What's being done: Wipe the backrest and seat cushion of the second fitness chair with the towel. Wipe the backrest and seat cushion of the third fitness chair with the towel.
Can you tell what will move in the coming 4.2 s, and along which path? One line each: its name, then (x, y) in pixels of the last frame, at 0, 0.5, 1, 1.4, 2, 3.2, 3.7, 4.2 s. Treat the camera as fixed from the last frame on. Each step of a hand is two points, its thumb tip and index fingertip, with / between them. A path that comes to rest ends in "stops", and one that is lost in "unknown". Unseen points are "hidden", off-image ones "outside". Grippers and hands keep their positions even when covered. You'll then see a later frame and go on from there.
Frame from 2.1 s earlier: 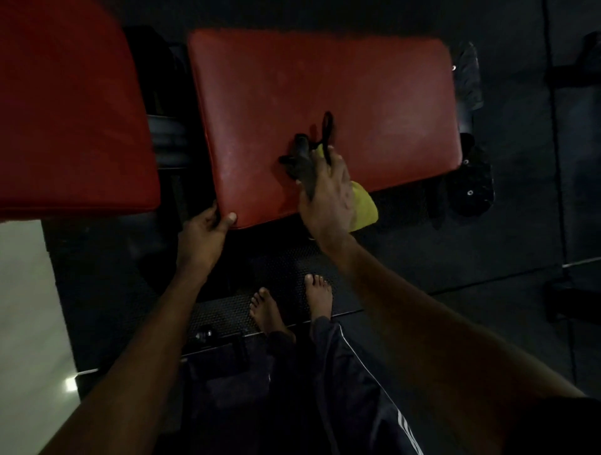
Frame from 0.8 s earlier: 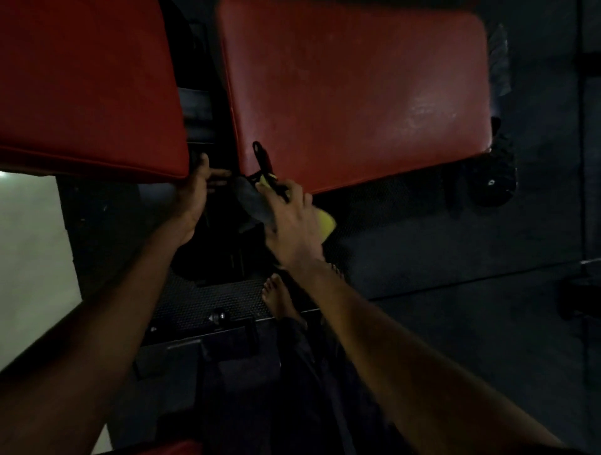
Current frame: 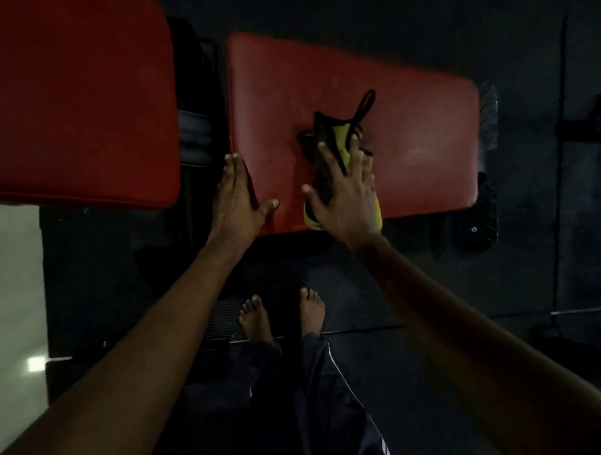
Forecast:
yellow and dark grey towel: (340, 169) (312, 143) (338, 125) (363, 124) (294, 165) (393, 195) (421, 198) outside
left hand: (276, 201)/(232, 156) (276, 198)/(232, 150) (275, 199)/(233, 150) (275, 200)/(235, 150) (230, 207)/(231, 194) (295, 223)/(287, 184) (329, 223)/(326, 197) (491, 152)/(501, 99)
right hand: (313, 177)/(334, 138) (303, 141)/(290, 110) (322, 126)/(317, 92) (349, 119)/(355, 87) (272, 171)/(254, 143) (392, 204)/(396, 167) (420, 205)/(428, 172) outside

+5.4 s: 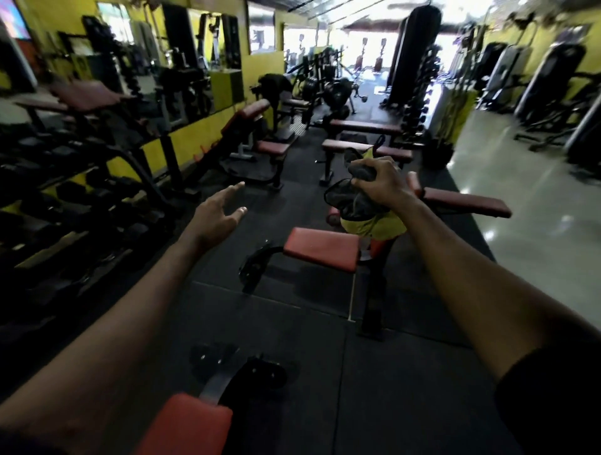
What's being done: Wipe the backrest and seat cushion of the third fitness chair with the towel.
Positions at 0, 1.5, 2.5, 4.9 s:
yellow and dark grey towel: (364, 199) (433, 151) (409, 189) (399, 202)
left hand: (249, 209)/(248, 181) (376, 135)/(381, 126) (397, 168)/(408, 168) (362, 228)/(372, 220)
right hand: (351, 181)/(354, 166) (433, 142)/(439, 135) (412, 181)/(420, 181) (387, 205)/(389, 203)

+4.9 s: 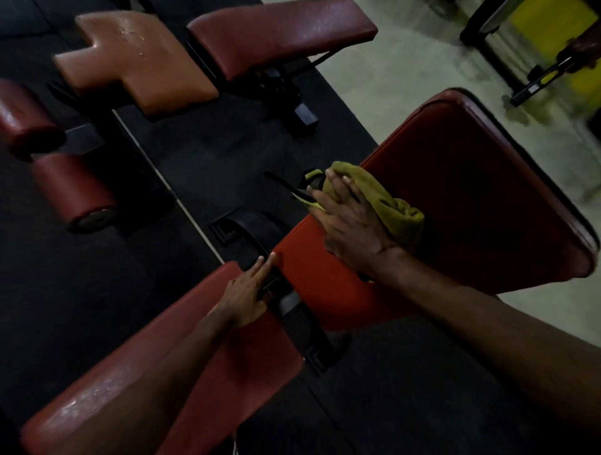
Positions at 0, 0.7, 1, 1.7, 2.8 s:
yellow and dark grey towel: (368, 205) (323, 230) (310, 243) (319, 283) hidden
left hand: (267, 296)/(273, 251) (240, 309)/(239, 270) (220, 332)/(225, 292) (235, 297)/(240, 266) unknown
right hand: (333, 226)/(317, 203) (289, 247)/(290, 228) (284, 262)/(283, 247) (294, 292)/(293, 283) unknown

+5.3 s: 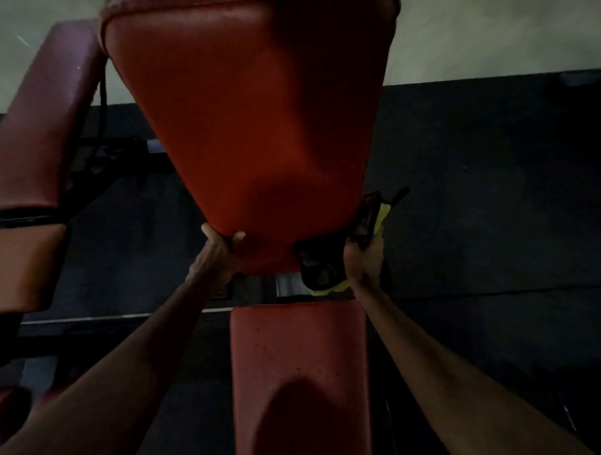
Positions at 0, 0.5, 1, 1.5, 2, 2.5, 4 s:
yellow and dark grey towel: hidden (342, 236) (316, 248) (304, 195) (317, 132) (299, 32) (327, 133)

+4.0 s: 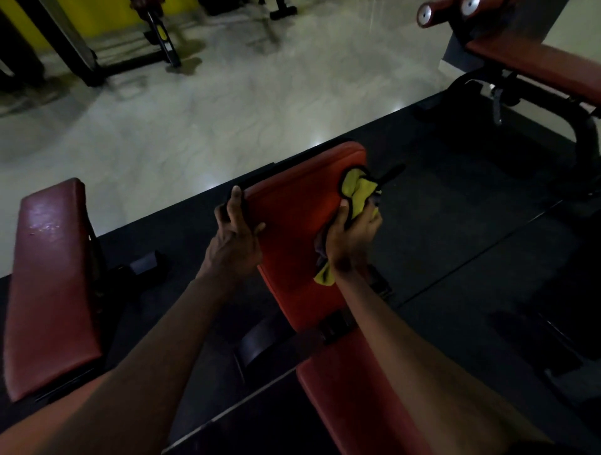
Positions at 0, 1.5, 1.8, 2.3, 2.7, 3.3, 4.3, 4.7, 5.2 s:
yellow and dark grey towel: (347, 216) (299, 249) (313, 277) (331, 315) (401, 383) (396, 378) (396, 382) (398, 354) (405, 369)
left hand: (263, 222)/(233, 187) (257, 261)/(263, 250) (259, 271)/(261, 257) (271, 294)/(272, 285) (310, 377)/(308, 366) (328, 408)/(316, 374) (361, 390)/(343, 348) (362, 388)/(344, 348) (366, 386)/(343, 347)
right hand: (342, 202)/(362, 198) (290, 259)/(303, 241) (296, 281)/(307, 265) (327, 322)/(337, 298) (379, 374)/(388, 351) (380, 376)/(392, 356) (384, 374)/(399, 355) (385, 347)/(398, 329) (383, 354)/(399, 334)

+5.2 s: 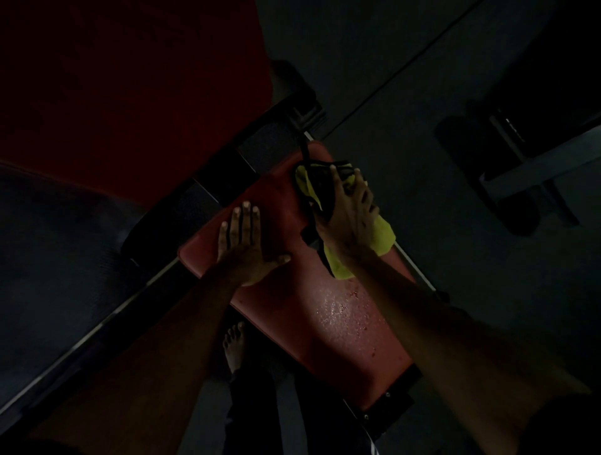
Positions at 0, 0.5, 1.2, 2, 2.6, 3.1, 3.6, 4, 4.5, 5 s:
yellow and dark grey towel: (343, 218) (343, 225) (359, 230) (377, 268) (383, 268) (376, 267) (396, 311) (403, 343) (409, 349) (400, 354)
left hand: (290, 252)/(249, 206) (291, 249)/(254, 192) (293, 247)/(261, 188) (292, 247)/(261, 187) (291, 248)/(262, 190) (313, 276)/(302, 213) (316, 293)/(340, 238) stops
right hand: (312, 203)/(335, 169) (317, 216)/(336, 186) (335, 215)/(353, 187) (350, 255)/(371, 223) (359, 258)/(381, 231) (355, 256)/(378, 229) (379, 287)/(407, 269) (385, 332)/(419, 314) (398, 337)/(432, 325) (390, 336)/(425, 326)

